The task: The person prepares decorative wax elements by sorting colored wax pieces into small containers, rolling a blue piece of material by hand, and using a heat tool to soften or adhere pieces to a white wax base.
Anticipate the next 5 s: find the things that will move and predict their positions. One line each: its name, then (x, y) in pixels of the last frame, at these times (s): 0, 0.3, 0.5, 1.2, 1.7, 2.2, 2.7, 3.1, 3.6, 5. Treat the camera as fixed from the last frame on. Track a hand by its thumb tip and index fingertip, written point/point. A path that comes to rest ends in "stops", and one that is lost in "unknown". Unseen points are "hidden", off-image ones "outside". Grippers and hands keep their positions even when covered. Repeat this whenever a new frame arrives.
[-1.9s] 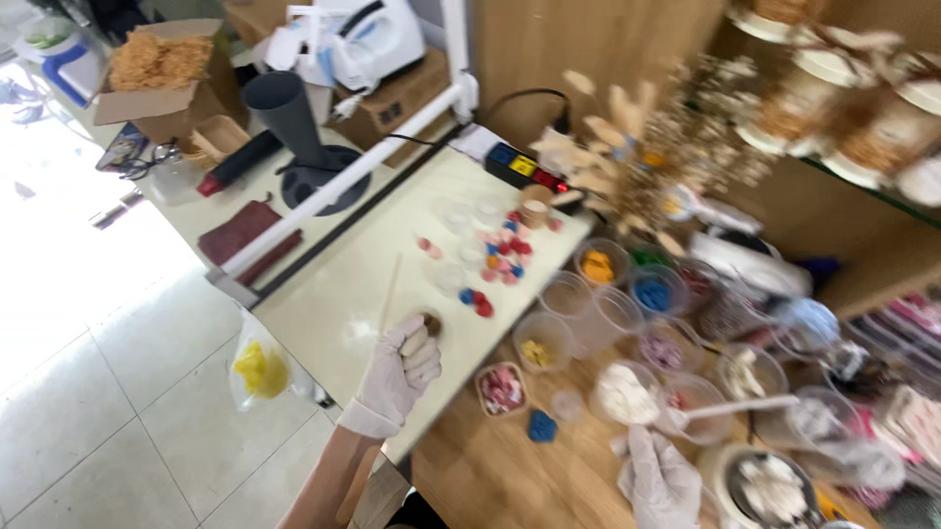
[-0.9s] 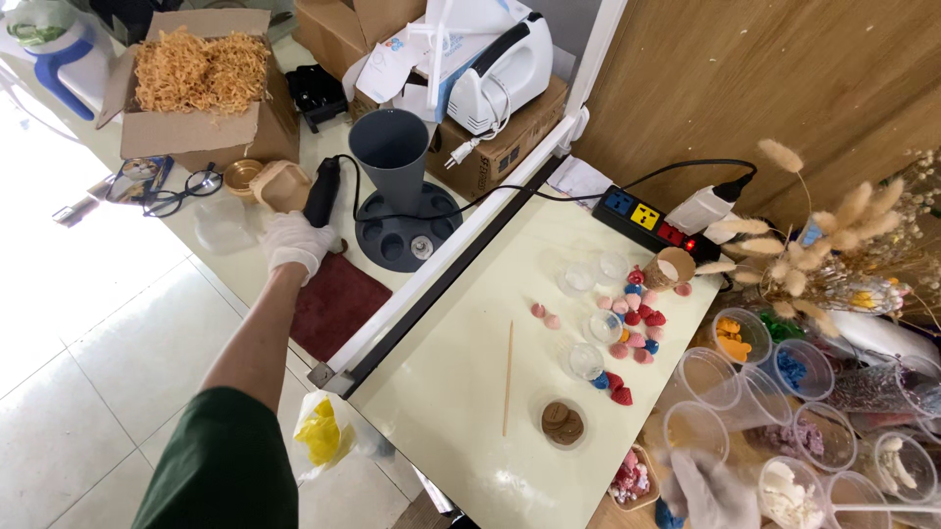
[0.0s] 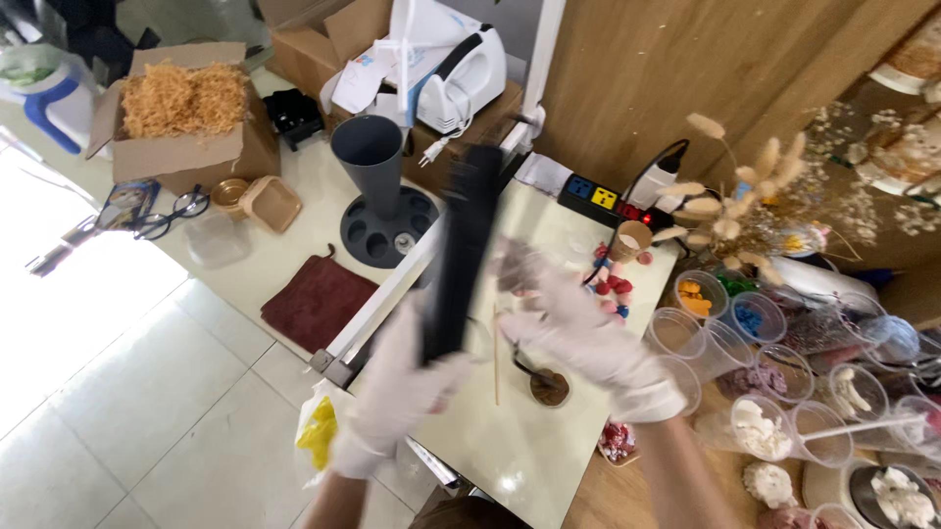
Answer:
black heat gun with red nozzle: (457, 262) (650, 331) (835, 402) outside outside outside outside outside outside outside
left hand: (470, 364)/(450, 307) (629, 408)/(625, 332) (703, 439)/(674, 401) outside outside outside outside outside outside outside
right hand: (500, 308)/(504, 248) (595, 346)/(582, 321) (722, 413)/(702, 368) outside outside outside outside outside outside outside

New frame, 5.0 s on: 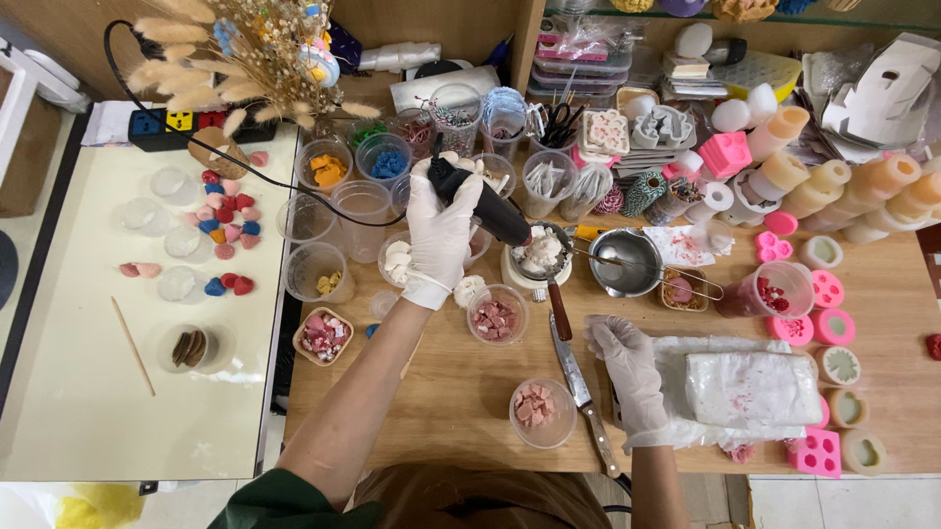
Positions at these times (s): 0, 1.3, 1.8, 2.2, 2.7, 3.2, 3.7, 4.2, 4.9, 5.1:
black heat gun with red nozzle: (479, 201) (476, 201) (474, 207) (493, 212) (485, 228) (474, 231) (471, 234) stops
left hand: (473, 181)/(451, 160) (470, 182)/(450, 162) (470, 187)/(450, 163) (490, 194)/(464, 172) (523, 234)/(494, 205) (496, 232)/(481, 214) (492, 235)/(470, 213) (489, 237)/(466, 216) stops
right hand: (598, 326)/(590, 321) (562, 341)/(578, 320) (578, 360)/(585, 346) (533, 262)/(553, 208) (506, 264)/(514, 226) (670, 305)/(674, 302) (661, 311)/(668, 318) (661, 312)/(669, 318) (664, 307)/(668, 313) (660, 313)/(665, 321)

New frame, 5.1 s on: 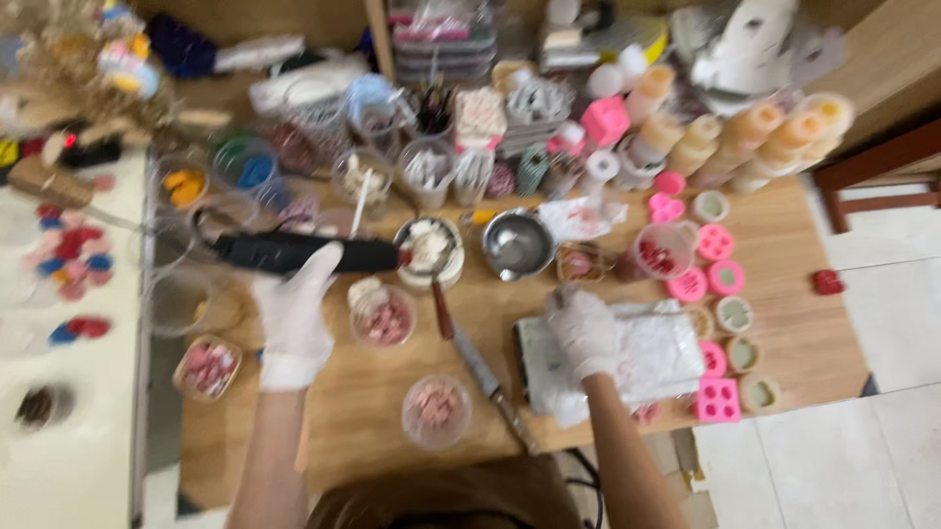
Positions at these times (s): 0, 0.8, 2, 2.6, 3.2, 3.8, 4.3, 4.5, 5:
small metal spoon: (496, 253) (496, 253) (496, 253) (496, 253) (463, 251) (457, 245) (442, 247) (440, 248) (440, 238)
right hand: (549, 295)/(558, 301) (554, 294)/(564, 296) (552, 297)/(559, 302) (548, 298)/(558, 287) (471, 257)/(470, 249) (468, 232)/(473, 227) (452, 237)/(448, 224) (446, 245)/(447, 235) (449, 234)/(449, 226)

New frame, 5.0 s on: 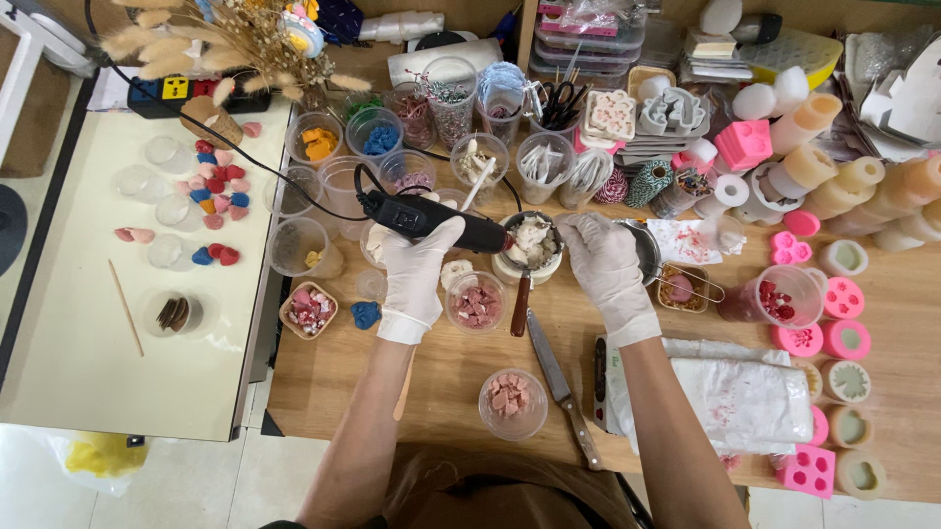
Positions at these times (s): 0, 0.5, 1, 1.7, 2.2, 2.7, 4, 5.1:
black heat gun with red nozzle: (437, 222) (439, 221) (437, 221) (438, 222) (439, 221) (440, 217) (450, 213) (459, 203)
small metal spoon: (548, 229) (556, 233) (551, 230) (544, 235) (543, 235) (537, 233) (547, 237) (532, 248)
left hand: (457, 225)/(438, 202) (459, 224)/(439, 200) (456, 223)/(439, 200) (458, 225)/(440, 200) (458, 225)/(439, 201) (459, 223)/(439, 198) (473, 217)/(458, 196) (485, 210)/(467, 187)
right hand: (564, 228)/(566, 220) (576, 229)/(578, 223) (568, 225)/(568, 215) (556, 233)/(558, 225) (553, 229)/(556, 221) (548, 234)/(543, 229) (564, 243)/(560, 231) (542, 248)/(538, 239)

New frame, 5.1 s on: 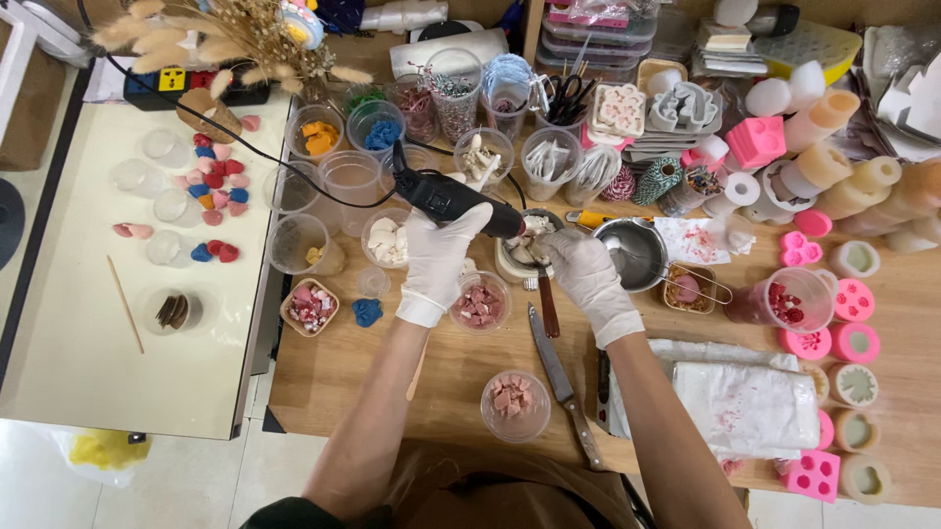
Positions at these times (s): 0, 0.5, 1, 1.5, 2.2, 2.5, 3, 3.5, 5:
small metal spoon: (535, 247) (531, 245) (531, 242) (529, 240) (541, 230) (532, 234) (533, 224) stops
left hand: (487, 211)/(469, 186) (485, 210)/(466, 185) (484, 208)/(468, 189) (484, 210)/(468, 191) (478, 210)/(457, 183) (475, 212)/(453, 183) (472, 211)/(453, 183) (465, 213)/(443, 184) (467, 210)/(445, 181)
right hand: (545, 247)/(540, 238) (539, 246)/(533, 238) (541, 243)/(537, 236) (541, 247)/(538, 240) (554, 225)/(552, 219) (541, 226)/(543, 225) (544, 218)/(546, 216) (549, 217)/(550, 216) (542, 225)/(547, 225)

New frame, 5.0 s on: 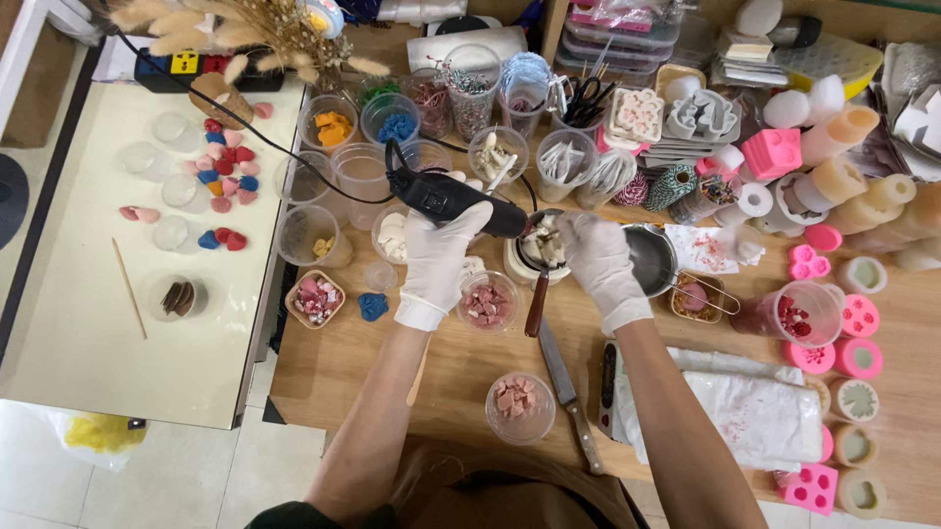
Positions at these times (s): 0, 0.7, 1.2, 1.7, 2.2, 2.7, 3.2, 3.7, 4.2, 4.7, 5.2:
left hand: (483, 212)/(461, 182) (481, 214)/(461, 184) (480, 216)/(459, 186) (480, 217)/(459, 186) (485, 217)/(467, 187) (483, 219)/(463, 188) (485, 221)/(467, 192) (487, 220)/(470, 192) stops
right hand: (554, 228)/(559, 229) (566, 215)/(566, 211) (564, 225)/(565, 218) (567, 223)/(567, 224) (555, 232)/(556, 229) (552, 232)/(554, 229) (552, 232)/(553, 230) (555, 236)/(558, 231) (557, 230)/(556, 226) (570, 216)/(573, 212) (579, 212)/(585, 211)

